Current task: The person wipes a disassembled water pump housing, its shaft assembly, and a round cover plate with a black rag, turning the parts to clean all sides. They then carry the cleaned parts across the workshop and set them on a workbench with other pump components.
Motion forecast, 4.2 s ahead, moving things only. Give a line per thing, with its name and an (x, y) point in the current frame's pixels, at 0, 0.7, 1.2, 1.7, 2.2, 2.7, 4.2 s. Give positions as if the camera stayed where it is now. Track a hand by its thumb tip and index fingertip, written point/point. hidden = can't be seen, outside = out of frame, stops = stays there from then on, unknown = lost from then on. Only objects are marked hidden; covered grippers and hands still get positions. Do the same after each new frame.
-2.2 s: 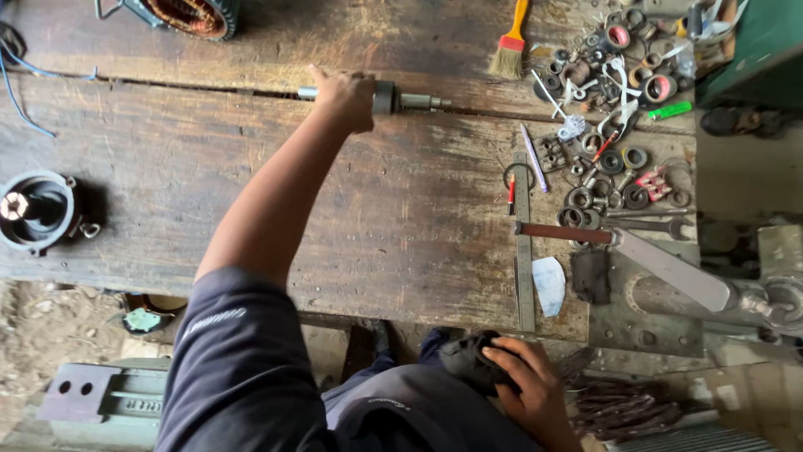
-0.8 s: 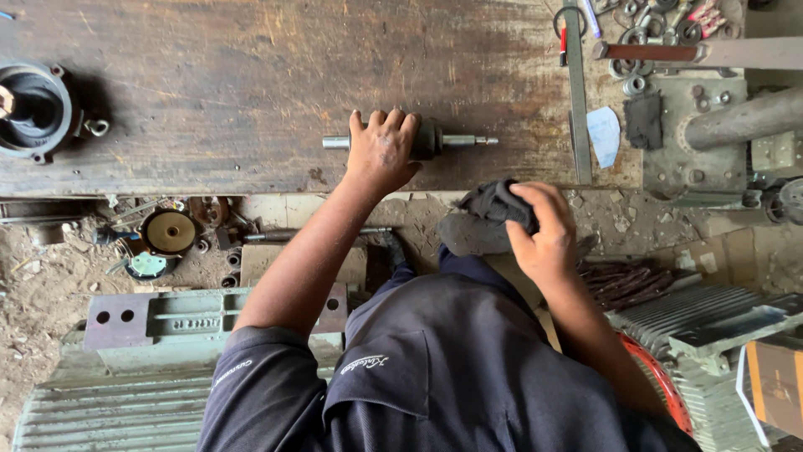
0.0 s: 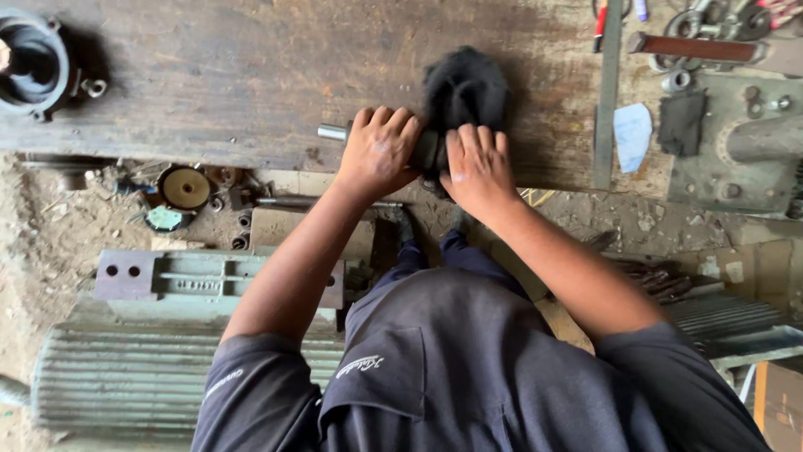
metal pump rotor shaft: (418, 148) (388, 221) (388, 223) (397, 267) (415, 295) (464, 306) (477, 290)
black rag: (465, 94) (427, 154) (437, 212) (498, 195) (572, 165) (490, 268) (529, 178)
left hand: (418, 171)/(419, 121) (409, 247)/(401, 221) (406, 254)/(392, 221) (418, 308)/(411, 258) (442, 320)/(427, 273) (500, 334)/(476, 293) (524, 304)/(467, 280)
right hand: (446, 178)/(452, 139) (433, 178)/(441, 180) (425, 176)/(438, 180) (500, 141)/(515, 151) (611, 155)/(634, 91) (503, 245)/(487, 234) (528, 219)/(511, 219)

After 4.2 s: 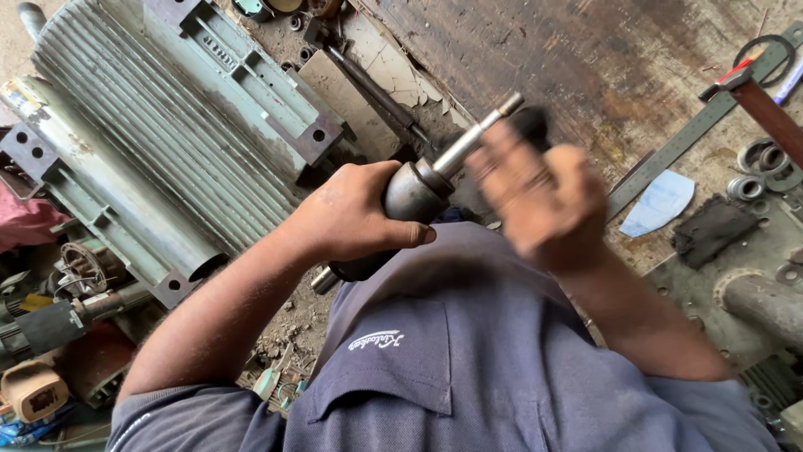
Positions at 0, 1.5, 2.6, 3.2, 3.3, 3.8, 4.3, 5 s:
metal pump rotor shaft: (404, 201) (445, 221) (448, 231) (484, 233) (483, 229) (470, 216) (425, 175) (379, 126)
black rag: (524, 132) (520, 246) (545, 254) (577, 243) (579, 241) (568, 233) (486, 134) (401, 123)
left hand: (428, 238)/(407, 192) (457, 265)/(436, 206) (460, 280)/(449, 210) (477, 282)/(464, 207) (478, 276)/(465, 205) (473, 261)/(452, 196) (424, 211)/(425, 157) (368, 165)/(380, 116)
right hand: (494, 173)/(477, 156) (506, 251)/(511, 193) (538, 253)/(576, 211) (559, 229)/(589, 224) (558, 229)/(588, 222) (547, 226)/(582, 203) (471, 209)/(464, 186) (416, 144)/(416, 127)

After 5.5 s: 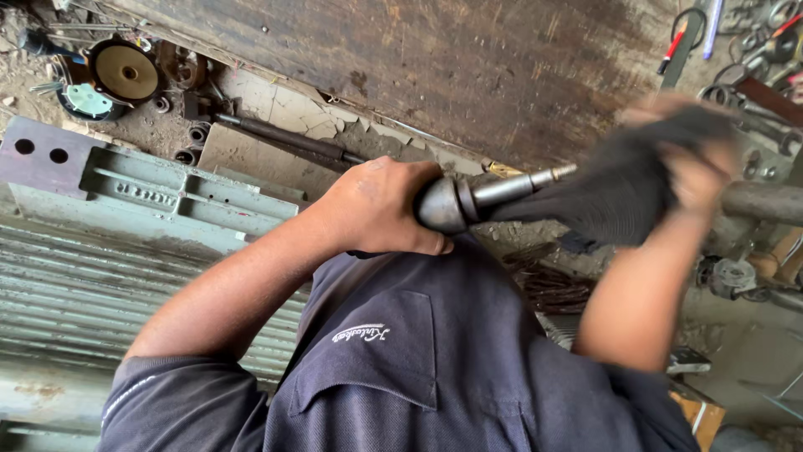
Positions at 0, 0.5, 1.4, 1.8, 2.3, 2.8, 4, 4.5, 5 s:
metal pump rotor shaft: (435, 205) (448, 179) (456, 172) (455, 156) (451, 159) (457, 179) (443, 128) (475, 100) (463, 90)
black rag: (621, 186) (489, 220) (492, 138) (556, 210) (536, 207) (496, 135) (516, 194) (502, 168) (495, 190)
left hand: (443, 248)/(427, 191) (466, 218)/(458, 174) (439, 94)/(485, 117) (449, 113)/(476, 130) (427, 96)/(468, 111) (436, 116)/(481, 134) (430, 68)/(454, 87) (461, 46)/(472, 43) (421, 38)/(455, 28)
right hand: (643, 153)/(643, 120) (501, 184)/(497, 165) (456, 180)/(476, 146) (551, 194)/(592, 173) (554, 191)/(575, 166) (471, 177)/(481, 148) (502, 227)/(549, 203) (477, 189)/(483, 175) (495, 175)/(496, 168)

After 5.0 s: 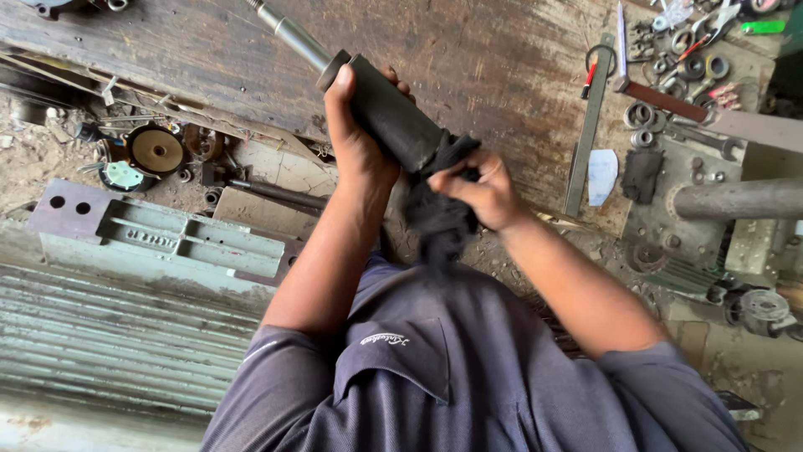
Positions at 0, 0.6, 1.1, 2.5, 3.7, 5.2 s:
metal pump rotor shaft: (389, 113) (335, 68) (344, 68) (348, 39) (405, 101) (396, 103)
black rag: (439, 201) (465, 141) (398, 173) (395, 124) (488, 149) (540, 165)
left hand: (341, 73)/(378, 68) (268, 12)/(320, 24) (289, 17)/(340, 24) outside (345, 68)/(379, 64) (325, 83)/(361, 57)
right hand: (436, 187)/(439, 183) (468, 164)/(519, 116) (387, 152)/(391, 149) (375, 153)/(392, 111) (474, 182)/(470, 162) (562, 137)/(574, 122)

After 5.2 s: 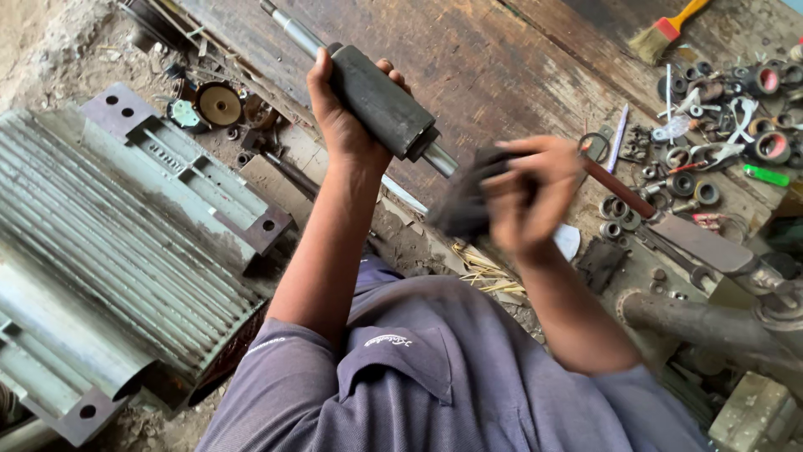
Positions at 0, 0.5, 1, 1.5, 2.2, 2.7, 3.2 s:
metal pump rotor shaft: (378, 100) (371, 103) (348, 68) (343, 75) (282, 49) (277, 43) (256, 26)
black rag: (477, 195) (428, 233) (370, 134) (368, 186) (340, 182) (337, 160) (362, 171)
left hand: (315, 55)/(365, 56) (313, 55)/(365, 59) (295, 12)/(348, 29) (305, 17)/(357, 39) (241, 4)/outside outside outside
right hand: (503, 177)/(516, 167) (435, 161)/(431, 160) (356, 148)/(387, 127) (393, 155)/(404, 135) (361, 144)/(360, 130) (335, 131)/(339, 118) (386, 142)/(389, 142)

